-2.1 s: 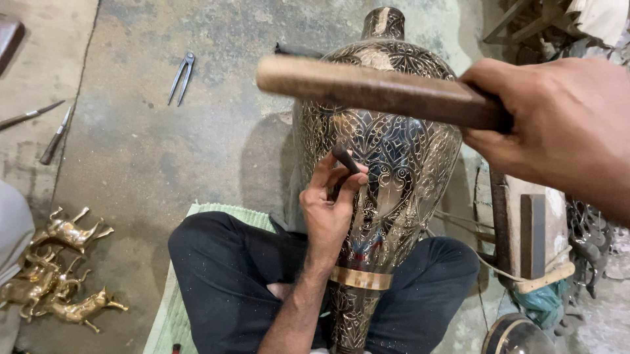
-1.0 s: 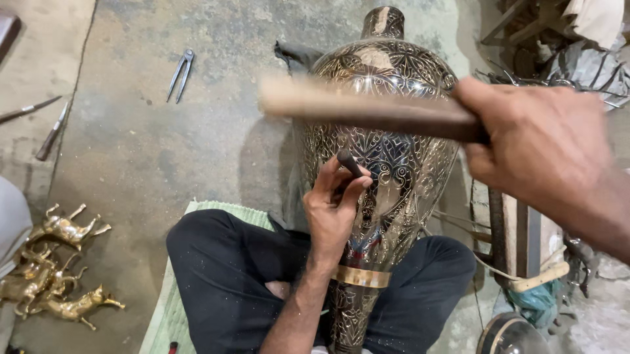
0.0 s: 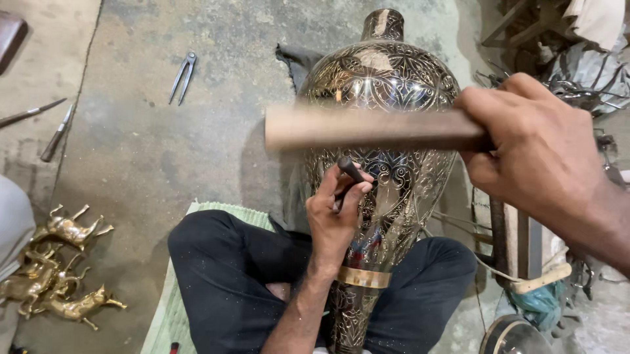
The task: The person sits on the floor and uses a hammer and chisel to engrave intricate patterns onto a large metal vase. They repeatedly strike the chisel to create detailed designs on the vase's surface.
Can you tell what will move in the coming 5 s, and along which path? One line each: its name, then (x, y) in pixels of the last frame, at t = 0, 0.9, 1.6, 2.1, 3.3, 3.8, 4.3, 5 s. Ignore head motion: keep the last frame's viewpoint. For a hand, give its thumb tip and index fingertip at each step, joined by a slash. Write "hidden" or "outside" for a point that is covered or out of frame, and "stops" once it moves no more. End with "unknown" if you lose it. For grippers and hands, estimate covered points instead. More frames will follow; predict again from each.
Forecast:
wooden mallet stick: (389, 130) (372, 135) (399, 157) (373, 154) (411, 166) (381, 173) (369, 160) (384, 157)
small dark chisel: (353, 172) (346, 177) (353, 184) (349, 182) (355, 189) (355, 197) (346, 192) (348, 190)
left hand: (361, 183)/(356, 167) (360, 191)/(354, 176) (362, 191)/(357, 179) (362, 191)/(357, 180) (364, 198)/(361, 190) (360, 199)/(352, 185) (360, 198)/(354, 190) (357, 202)/(354, 190)
right hand: (481, 141)/(471, 117) (457, 149)/(458, 132) (454, 143)/(455, 134) (456, 146)/(455, 138) (450, 160)/(461, 151) (447, 167)/(448, 153) (444, 156)/(445, 146) (461, 173)/(459, 154)

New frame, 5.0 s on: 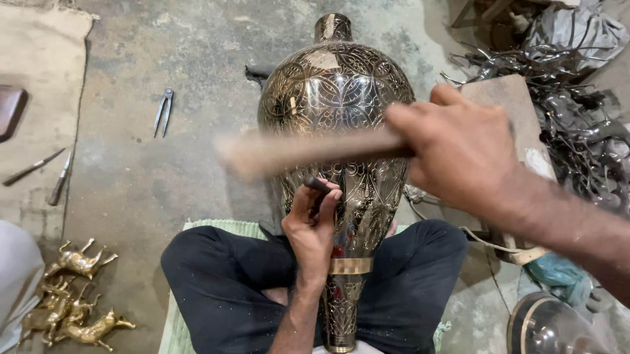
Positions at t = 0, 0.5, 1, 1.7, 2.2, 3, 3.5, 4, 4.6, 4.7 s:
large engraved metal vase: (338, 168) (338, 168) (338, 168) (338, 168) (338, 168) (298, 166) (306, 143) (322, 140) (319, 169) (315, 165)
wooden mallet stick: (340, 148) (368, 160) (341, 164) (350, 161) (407, 211) hidden hidden hidden hidden hidden
small dark chisel: (321, 186) (325, 192) hidden hidden (191, 174) (193, 131) hidden hidden (234, 73) (220, 68)
left hand: (332, 195)/(327, 185) (334, 194)/(330, 187) (329, 194)/(327, 185) (330, 191)/(326, 181) (211, 167)/(204, 164) (184, 118)/(208, 124) (201, 113)/(237, 110) (208, 69)/(225, 80) (250, 60)/(236, 73) (220, 53)/(223, 68)
right hand: (415, 146)/(406, 129) (411, 147)/(413, 133) (417, 152)/(411, 133) (420, 144)/(416, 133) (408, 253)/(421, 246) (401, 162)/(386, 169) (407, 105)/(381, 96) (370, 136)/(339, 132) (358, 135)/(334, 132) (362, 135)/(339, 132)

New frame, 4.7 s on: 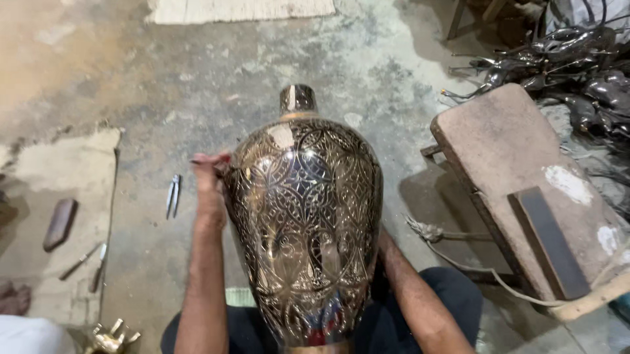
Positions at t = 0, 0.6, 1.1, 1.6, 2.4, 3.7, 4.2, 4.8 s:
large engraved metal vase: (306, 236) (305, 242) (300, 238) (300, 242) (296, 233) (277, 246) stops
wooden mallet stick: hidden hidden hidden hidden hidden (566, 288) (430, 193) (363, 199)
small dark chisel: (209, 162) (219, 197) (207, 189) (202, 205) (212, 218) (279, 215) (285, 217) (289, 223)
left hand: (200, 155)/(216, 158) (203, 196)/(231, 190) (197, 180)/(217, 189) (208, 194)/(208, 196) (208, 203)/(232, 206) (287, 235)/(271, 199) (296, 237)/(276, 203) (290, 237)/(279, 206)
right hand: (376, 181)/(354, 180) (393, 182)/(362, 184) (362, 191)/(341, 190) (383, 187)/(366, 184) (383, 166)/(349, 165) outside/(542, 344) (455, 268)/(458, 232) (415, 227)/(414, 201)

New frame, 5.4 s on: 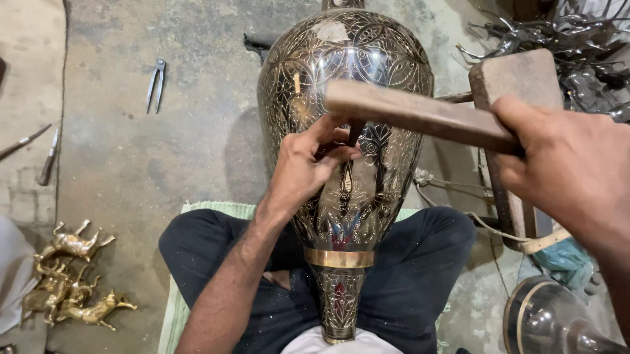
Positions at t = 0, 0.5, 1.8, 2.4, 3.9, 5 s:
wooden mallet stick: (438, 119) (454, 88) (436, 130) (452, 117) (426, 137) (413, 149)
small dark chisel: (355, 133) (358, 135) (363, 139) (367, 143) (361, 147) (355, 159)
left hand: (349, 149)/(350, 111) (353, 153)/(357, 115) (352, 157)/(364, 126) (357, 164)/(367, 129) (352, 169)/(360, 135) (349, 177)/(355, 150)
right hand: (501, 146)/(501, 124) (492, 150)/(494, 122) (487, 166)/(490, 139) (487, 172)/(481, 148) (479, 173)/(474, 152) (468, 173)/(473, 154)

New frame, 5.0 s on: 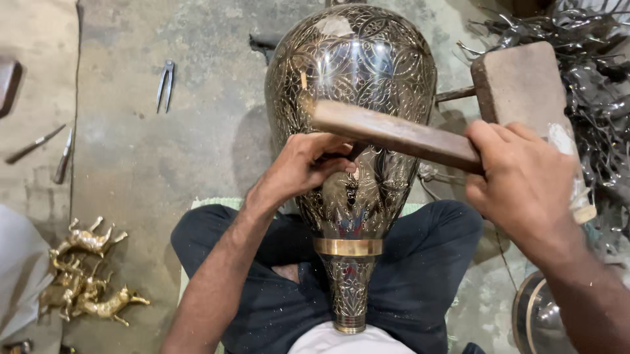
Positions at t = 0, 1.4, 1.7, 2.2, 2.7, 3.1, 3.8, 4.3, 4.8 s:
wooden mallet stick: (413, 140) (442, 106) (404, 154) (436, 148) (410, 143) (406, 155) (460, 212) (488, 120) (419, 98)
small dark chisel: (356, 151) (355, 154) (350, 165) (352, 159) (349, 160) (342, 162) (316, 122) (327, 117) (336, 118)
left hand: (350, 170)/(356, 142) (346, 170)/(354, 145) (347, 175)/(354, 156) (343, 177)/(354, 151) (339, 177)/(349, 155) (334, 179)/(342, 160) (330, 137)/(315, 105) (338, 133)/(321, 99) (338, 134)/(328, 98)
right hand: (468, 162)/(473, 143) (457, 171)/(464, 150) (458, 173)/(461, 149) (454, 174)/(463, 154) (460, 186)/(459, 164) (457, 182)/(459, 163) (424, 237)/(427, 233) (463, 184)/(468, 166) (482, 123)/(486, 95)

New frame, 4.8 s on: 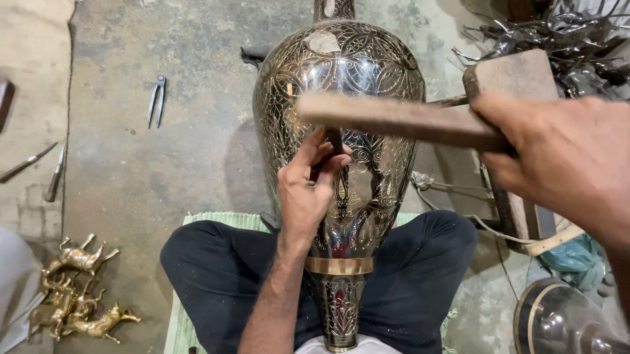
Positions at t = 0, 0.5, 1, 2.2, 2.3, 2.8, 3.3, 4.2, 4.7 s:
wooden mallet stick: (418, 120) (409, 92) (404, 124) (410, 129) (392, 118) (392, 126) (382, 131) (373, 112) (388, 137)
small dark chisel: (336, 141) (333, 141) (337, 151) (335, 155) (330, 151) (329, 156) (331, 161) stops
left hand: (337, 157)/(327, 122) (344, 158)/(325, 129) (340, 157)/(327, 130) (342, 161)/(331, 139) (342, 161)/(329, 141) (339, 167)/(332, 148) (339, 167)/(334, 154) (337, 170)/(331, 154) (338, 171)/(332, 159)
right hand: (484, 145)/(487, 117) (497, 132)/(493, 103) (489, 137)/(486, 115) (486, 134)/(482, 117) (482, 132)/(473, 114) (460, 131)/(464, 115) (460, 131)/(463, 120) (448, 134)/(446, 122) (455, 137)/(455, 125)

